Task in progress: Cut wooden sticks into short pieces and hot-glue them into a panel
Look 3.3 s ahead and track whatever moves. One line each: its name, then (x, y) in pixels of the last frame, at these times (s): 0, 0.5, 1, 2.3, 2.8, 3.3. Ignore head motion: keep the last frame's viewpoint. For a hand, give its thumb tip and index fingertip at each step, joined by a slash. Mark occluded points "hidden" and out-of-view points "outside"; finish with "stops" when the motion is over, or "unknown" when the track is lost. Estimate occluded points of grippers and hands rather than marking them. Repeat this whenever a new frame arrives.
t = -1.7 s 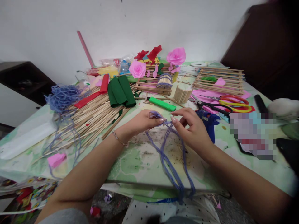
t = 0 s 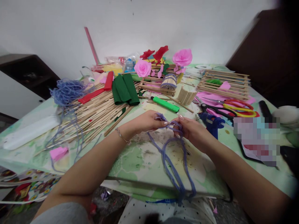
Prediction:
long blue-purple yarn strand: (169, 139) (170, 132) (168, 149) (148, 144) (159, 146) (163, 152)
left hand: (173, 126)/(165, 128) (169, 133)/(165, 134) (167, 146)/(164, 145) (144, 141)/(146, 137) (162, 143)/(162, 141) (176, 143)/(172, 143)
right hand: (176, 118)/(172, 126) (173, 128)/(177, 136) (167, 147)/(169, 149) (214, 165)/(217, 172) unknown

